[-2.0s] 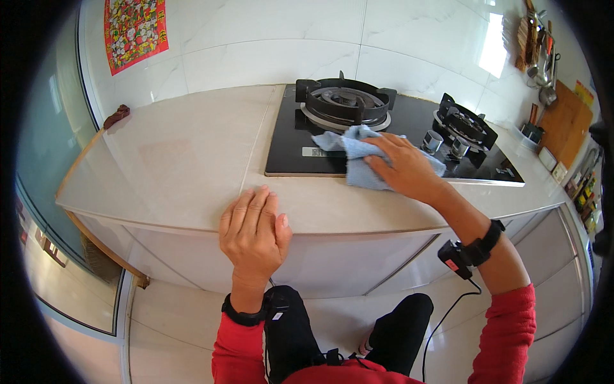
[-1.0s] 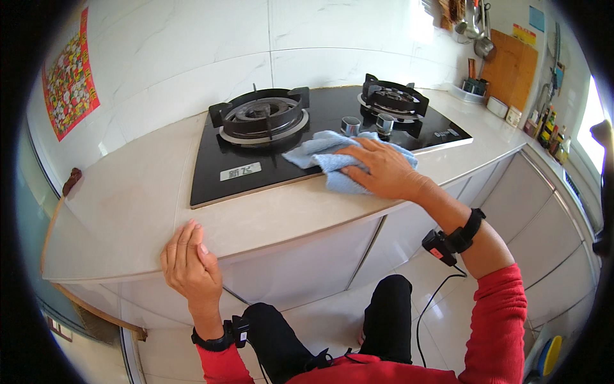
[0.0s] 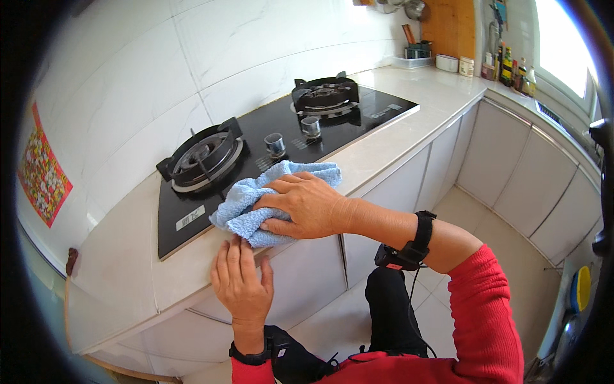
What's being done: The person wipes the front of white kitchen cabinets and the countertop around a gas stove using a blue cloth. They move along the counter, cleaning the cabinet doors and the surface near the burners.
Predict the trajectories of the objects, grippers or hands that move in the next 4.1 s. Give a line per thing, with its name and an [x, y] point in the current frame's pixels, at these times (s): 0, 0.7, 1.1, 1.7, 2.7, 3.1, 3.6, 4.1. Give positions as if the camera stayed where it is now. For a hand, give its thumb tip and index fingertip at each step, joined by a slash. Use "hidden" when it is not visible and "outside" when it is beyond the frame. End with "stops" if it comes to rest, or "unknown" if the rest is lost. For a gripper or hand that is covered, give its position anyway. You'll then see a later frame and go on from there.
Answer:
light blue cloth: [261, 200] [396, 116] [403, 111] [369, 135] [355, 106] [312, 131] [348, 128] [387, 109]
right hand: [268, 226]/[263, 205] [392, 117]/[397, 108] [399, 112]/[404, 104] [366, 144]/[369, 130] [360, 102]/[361, 106] [327, 133]/[313, 126] [356, 133]/[357, 122] [389, 111]/[396, 104]

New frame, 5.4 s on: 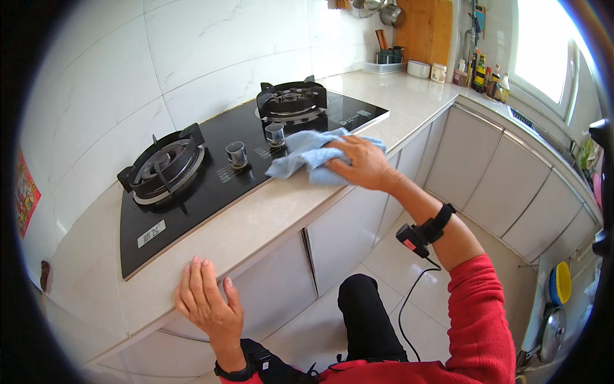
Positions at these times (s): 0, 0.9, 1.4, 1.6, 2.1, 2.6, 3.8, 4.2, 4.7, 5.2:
light blue cloth: [317, 155] [365, 122] [305, 161] [249, 200] [212, 237] [320, 159] [352, 145] [343, 150] [370, 118] [378, 107]
left hand: [222, 280]/[204, 262] [226, 277]/[209, 260] [233, 274]/[213, 257] [234, 274]/[214, 258] [228, 278]/[210, 265] [221, 280]/[203, 263] [212, 278]/[198, 262] unknown
right hand: [327, 163]/[327, 147] [367, 126]/[372, 117] [313, 171]/[314, 156] [264, 214]/[259, 196] [231, 250]/[219, 232] [329, 165]/[331, 149] [353, 156]/[355, 143] [345, 158]/[346, 148] [371, 115]/[376, 108] [378, 106]/[386, 98]

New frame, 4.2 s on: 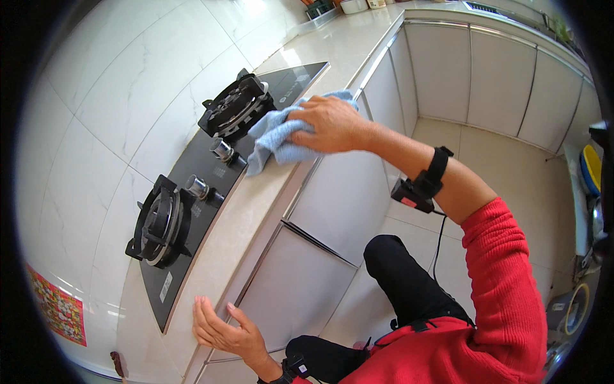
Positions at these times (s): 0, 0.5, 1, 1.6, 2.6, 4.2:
light blue cloth: [286, 131] [311, 79] [318, 64] [317, 78] [325, 70] [310, 109]
right hand: [290, 138]/[291, 125] [308, 77]/[314, 66] [316, 63]/[322, 50] [314, 80]/[318, 68] [326, 65]/[330, 57] [316, 114]/[317, 97]

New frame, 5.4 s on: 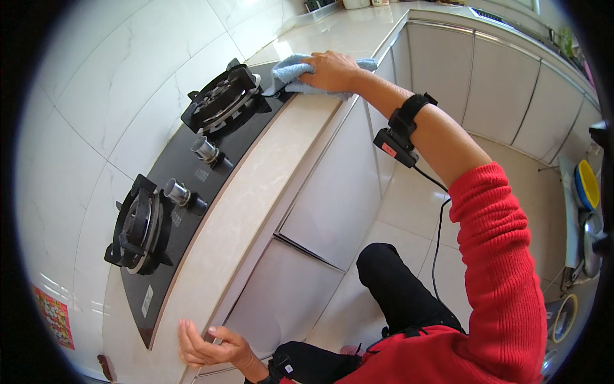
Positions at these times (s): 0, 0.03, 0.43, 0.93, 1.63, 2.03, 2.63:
light blue cloth: [301, 75] [299, 77] [276, 109] [260, 130] [320, 61] [319, 67] [291, 107]
right hand: [298, 78]/[301, 64] [297, 80]/[300, 67] [275, 123]/[274, 104] [264, 136]/[265, 118] [319, 59]/[325, 52] [315, 70]/[323, 61] [295, 112]/[299, 97]

